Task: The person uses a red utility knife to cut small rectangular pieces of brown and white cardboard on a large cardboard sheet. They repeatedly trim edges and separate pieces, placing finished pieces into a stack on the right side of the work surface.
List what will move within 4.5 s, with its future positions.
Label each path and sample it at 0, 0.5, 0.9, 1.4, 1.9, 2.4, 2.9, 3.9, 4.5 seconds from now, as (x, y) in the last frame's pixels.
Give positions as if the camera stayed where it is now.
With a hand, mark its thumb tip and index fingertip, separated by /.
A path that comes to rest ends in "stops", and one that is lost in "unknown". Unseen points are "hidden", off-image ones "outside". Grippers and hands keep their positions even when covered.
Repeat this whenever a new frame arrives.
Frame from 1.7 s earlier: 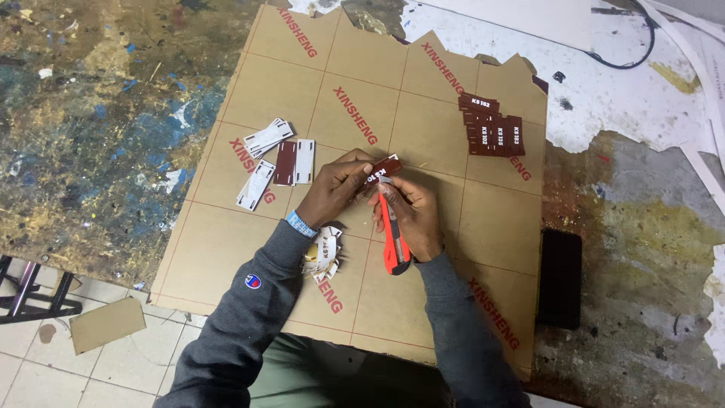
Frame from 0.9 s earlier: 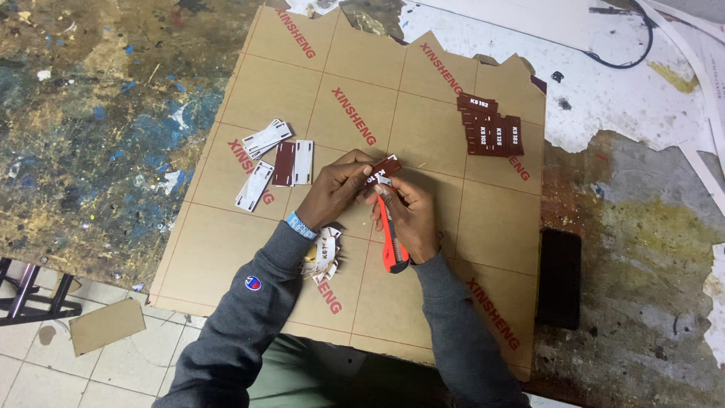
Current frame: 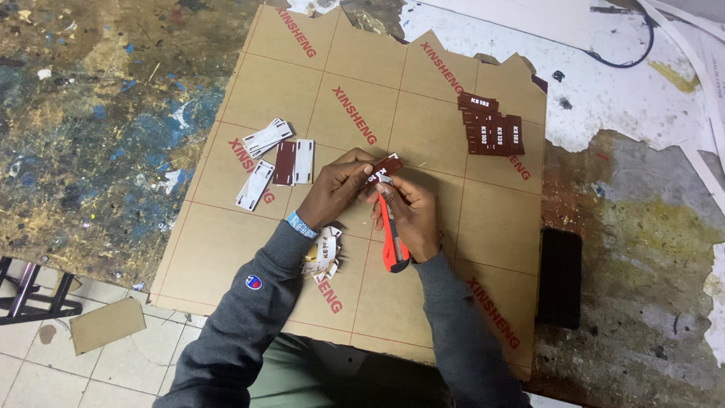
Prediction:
brown tag marked KS 104: (383, 170) (383, 171) (383, 169) (383, 170) (368, 158) (384, 171) (382, 170) (379, 187) (375, 171)
left hand: (371, 169)/(378, 190) (373, 172)/(386, 177) (371, 168)/(382, 186) (372, 170)/(376, 191) (356, 155)/(373, 168) (378, 170)/(395, 163) (375, 171)/(391, 164) (377, 179)/(380, 195) (383, 197)/(386, 157)
right hand: (381, 189)/(374, 184) (380, 188)/(373, 181) (382, 190)/(374, 184) (379, 190)/(375, 182) (362, 200)/(364, 200) (395, 181)/(388, 170) (397, 178)/(393, 173) (405, 175)/(401, 167) (398, 177)/(399, 166)

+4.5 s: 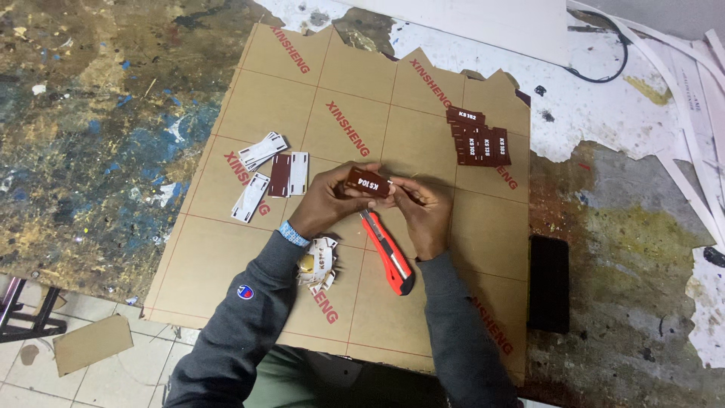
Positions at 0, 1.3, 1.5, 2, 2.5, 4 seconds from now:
left hand: (377, 207)/(379, 169) (365, 192)/(372, 171) (364, 193)/(370, 170) stops
right hand: (391, 188)/(391, 177) (378, 197)/(379, 187) (381, 195)/(380, 187) (379, 195)/(378, 187) (382, 195)/(379, 186) (401, 186)/(397, 190)

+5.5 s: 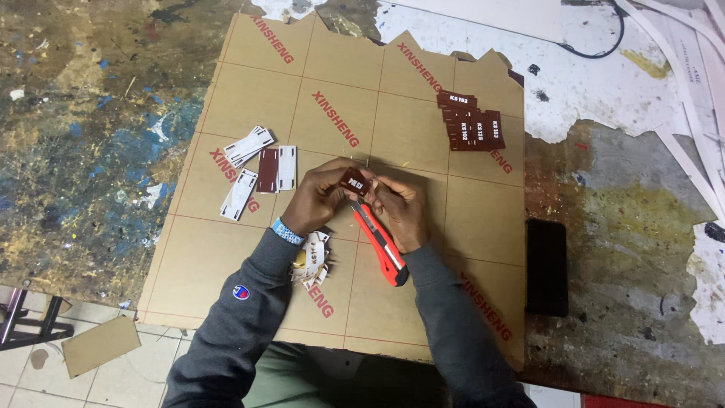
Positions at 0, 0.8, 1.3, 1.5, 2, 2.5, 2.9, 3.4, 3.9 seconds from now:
left hand: (363, 193)/(366, 192) (359, 190)/(364, 183) stops

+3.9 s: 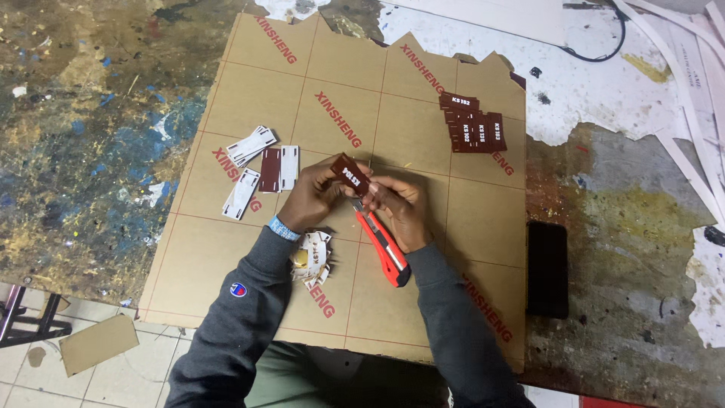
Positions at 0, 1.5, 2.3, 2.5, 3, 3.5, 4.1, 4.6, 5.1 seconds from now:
brown tag marked KS 104: (351, 175) (350, 177) (346, 171) (343, 170) (352, 174) (366, 182) (367, 176) (369, 172) (429, 146)
left hand: (357, 188)/(366, 177) (356, 186)/(363, 176) (354, 184)/(360, 168) (352, 182)/(360, 163) (357, 181)/(373, 168) (360, 183)/(376, 177) (353, 176)/(361, 155) (353, 182)/(357, 153) (347, 170)/(355, 152)
right hand: (370, 186)/(366, 180) (368, 187)/(366, 184) (372, 181)/(365, 186) (371, 182)/(367, 182) (379, 179)/(370, 189) (389, 176)/(385, 158) (392, 175)/(389, 168) (381, 183)/(385, 163) (432, 166)/(440, 153)

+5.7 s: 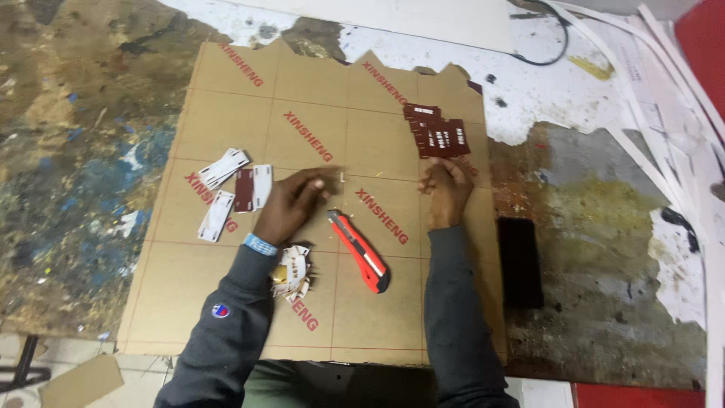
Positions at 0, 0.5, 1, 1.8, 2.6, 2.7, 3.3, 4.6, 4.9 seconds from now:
red utility knife: (360, 250) (360, 250) (360, 250) (360, 250) (364, 248) (362, 251) (379, 218) (378, 236) (379, 238)
white slotted tag: (262, 185) (268, 191) (273, 196) (316, 190) (323, 172) (320, 170) (320, 178) (323, 186) (323, 187)
left hand: (325, 180)/(333, 170) (285, 164)/(288, 154) (283, 225)/(282, 170) (347, 208)/(331, 161) (329, 180)/(321, 156) (332, 181)/(321, 158) (325, 179)/(324, 174) (324, 190)/(326, 172) (325, 191)/(327, 172)
right hand: (430, 162)/(432, 159) (402, 170)/(396, 175) (396, 170)/(388, 171) (338, 204)/(334, 188) (348, 225)/(368, 225) (341, 247)/(365, 235) (373, 187)/(366, 182) (356, 195)/(346, 199) (357, 197)/(345, 197)

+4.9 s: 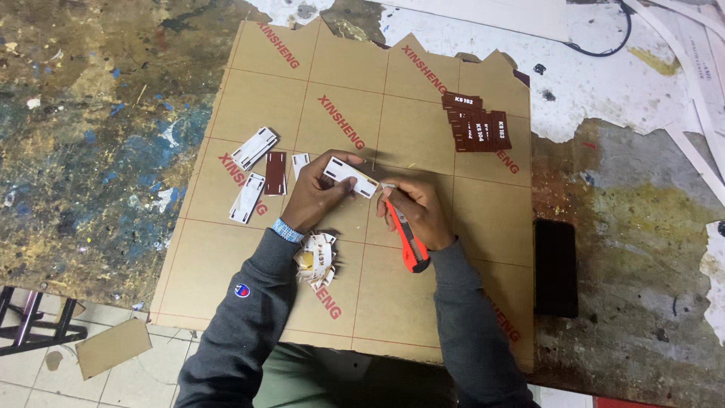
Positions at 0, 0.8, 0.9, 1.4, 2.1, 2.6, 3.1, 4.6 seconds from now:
right hand: (386, 189)/(374, 188) (383, 192)/(372, 202) (383, 192)/(373, 198) (382, 191)/(373, 199) (382, 192)/(372, 196) (383, 191)/(376, 201) (382, 191)/(373, 200) (382, 194)/(376, 210)

